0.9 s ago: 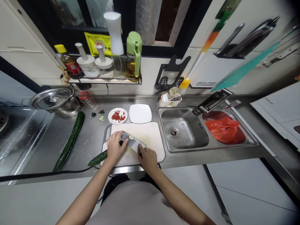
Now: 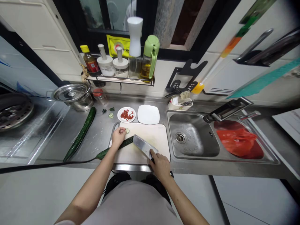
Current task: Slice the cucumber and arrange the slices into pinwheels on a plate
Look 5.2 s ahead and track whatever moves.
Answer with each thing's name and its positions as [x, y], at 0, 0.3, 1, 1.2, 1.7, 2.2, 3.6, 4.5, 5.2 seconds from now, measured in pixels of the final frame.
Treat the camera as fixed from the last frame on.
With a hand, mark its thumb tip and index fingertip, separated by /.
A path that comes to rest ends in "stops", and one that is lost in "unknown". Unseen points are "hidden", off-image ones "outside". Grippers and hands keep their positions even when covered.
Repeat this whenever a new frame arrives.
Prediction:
steel knife with black handle: [148, 150] [151, 147] [150, 147] [149, 146] [140, 143] [138, 143] [139, 144] [136, 140] [136, 140]
thin round cucumber slice: [127, 131] [123, 127] stops
left hand: [126, 131]/[125, 130] [120, 127]/[120, 125] [120, 126]/[121, 125] [127, 135]/[128, 134] [132, 141]/[134, 138] stops
right hand: [150, 159]/[151, 150] [154, 157]/[155, 149] [155, 155]/[154, 150] [152, 153]/[152, 151] [143, 150]/[143, 149] [142, 150]/[142, 149] [143, 152]/[141, 150] [139, 146]/[138, 145] [139, 146]/[137, 144]

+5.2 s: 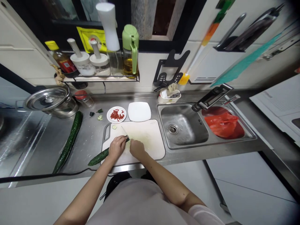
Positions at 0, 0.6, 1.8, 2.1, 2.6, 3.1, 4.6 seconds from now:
steel knife with black handle: [129, 139] [130, 140] [134, 142] [135, 143] [141, 144] [145, 141] [134, 138]
dark green cucumber with cut end: [106, 153] [105, 155] [102, 158] [104, 154] [104, 154] [104, 154] [101, 154]
thin round cucumber slice: hidden hidden [132, 136] [131, 138] [130, 136] [116, 127] [116, 127]
left hand: [125, 140]/[128, 138] [125, 140]/[128, 138] [124, 139]/[122, 136] [130, 139]/[129, 134] [128, 137]/[130, 136] [114, 128]/[114, 126] [125, 141]/[127, 138]
right hand: [133, 145]/[131, 143] [134, 147]/[133, 145] [138, 148]/[138, 138] [138, 149]/[138, 140] [145, 150]/[144, 141] [149, 147]/[149, 140] [138, 144]/[138, 144]

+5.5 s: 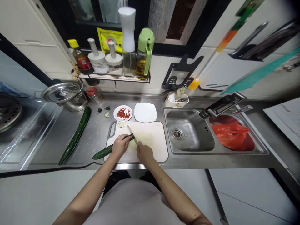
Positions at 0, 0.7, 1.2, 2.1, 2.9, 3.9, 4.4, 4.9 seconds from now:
steel knife with black handle: [135, 139] [137, 143] [136, 143] [135, 141] [135, 142] [138, 145] stops
dark green cucumber with cut end: [110, 149] [111, 148] [111, 148] [111, 147] [110, 147] [108, 152] [106, 153] [105, 151]
right hand: [139, 146]/[139, 145] [141, 151]/[140, 150] [141, 150]/[139, 148] [140, 149]/[138, 147] [140, 150]/[138, 148] [142, 152]/[141, 152] [141, 149]/[142, 144] [141, 152]/[142, 141]

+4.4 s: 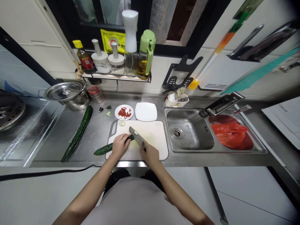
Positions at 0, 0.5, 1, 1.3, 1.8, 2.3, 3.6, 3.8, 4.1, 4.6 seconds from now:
steel knife with black handle: [140, 141] [139, 142] [145, 141] [148, 142] [147, 142] [148, 142] [137, 139] [137, 140] stops
dark green cucumber with cut end: [111, 147] [111, 144] [111, 144] [111, 144] [111, 144] [111, 144] [113, 142] stops
thin round cucumber slice: [136, 133] [132, 134] [128, 132] [125, 130] [124, 125] stops
left hand: [129, 139]/[130, 136] [131, 134]/[131, 131] [126, 132]/[126, 131] [122, 131]/[123, 130] [122, 125]/[123, 123] [124, 124]/[124, 124] [131, 139]/[133, 137] stops
right hand: [142, 147]/[143, 142] [142, 150]/[142, 139] [148, 150]/[150, 140] [151, 149]/[153, 141] [150, 149]/[152, 142] [151, 149]/[152, 143] [140, 145]/[140, 145] [140, 145]/[140, 146] [139, 146]/[139, 145] [140, 149]/[139, 147]

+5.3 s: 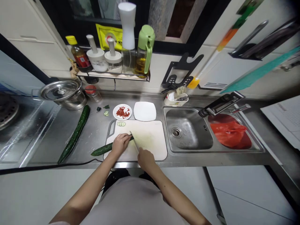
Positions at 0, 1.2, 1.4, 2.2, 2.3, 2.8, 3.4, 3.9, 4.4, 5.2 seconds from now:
steel knife with black handle: [136, 145] [135, 143] [135, 143] [133, 140] [133, 139] [135, 144] [136, 141] [139, 142] [140, 143] [145, 143]
left hand: [130, 138]/[132, 137] [130, 138]/[132, 137] [130, 138]/[132, 137] [130, 138]/[132, 137] [130, 138]/[132, 137] [129, 138]/[131, 137] [130, 139]/[132, 137] [128, 139]/[130, 136] [134, 136]/[130, 128] [128, 132]/[127, 132]
right hand: [141, 154]/[140, 153] [138, 149]/[137, 147] [138, 151]/[137, 149] [137, 147]/[136, 146] [137, 146]/[135, 145] [139, 152]/[138, 151] [140, 148]/[139, 147] [143, 148]/[142, 146] [142, 151]/[144, 141] [148, 151]/[150, 143]

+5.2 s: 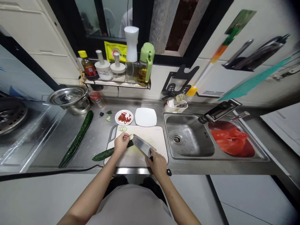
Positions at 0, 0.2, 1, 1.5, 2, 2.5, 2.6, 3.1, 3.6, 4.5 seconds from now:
steel knife with black handle: [146, 148] [148, 148] [147, 147] [147, 146] [145, 147] [142, 145] [140, 145] [135, 146] [136, 148] [137, 151]
thin round cucumber slice: [131, 137] [127, 134] [127, 129] stops
left hand: [129, 137]/[129, 137] [125, 135]/[125, 134] [124, 128]/[125, 129] [124, 133]/[124, 133] [125, 142]/[126, 142] [130, 145]/[132, 143] stops
right hand: [149, 157]/[151, 149] [150, 156]/[153, 148] [150, 154]/[152, 149] [149, 154]/[151, 149] [148, 154]/[149, 149] [144, 151]/[143, 152] [142, 151]/[142, 153] [139, 152]/[139, 153] [139, 156]/[139, 155] [141, 159]/[140, 159]

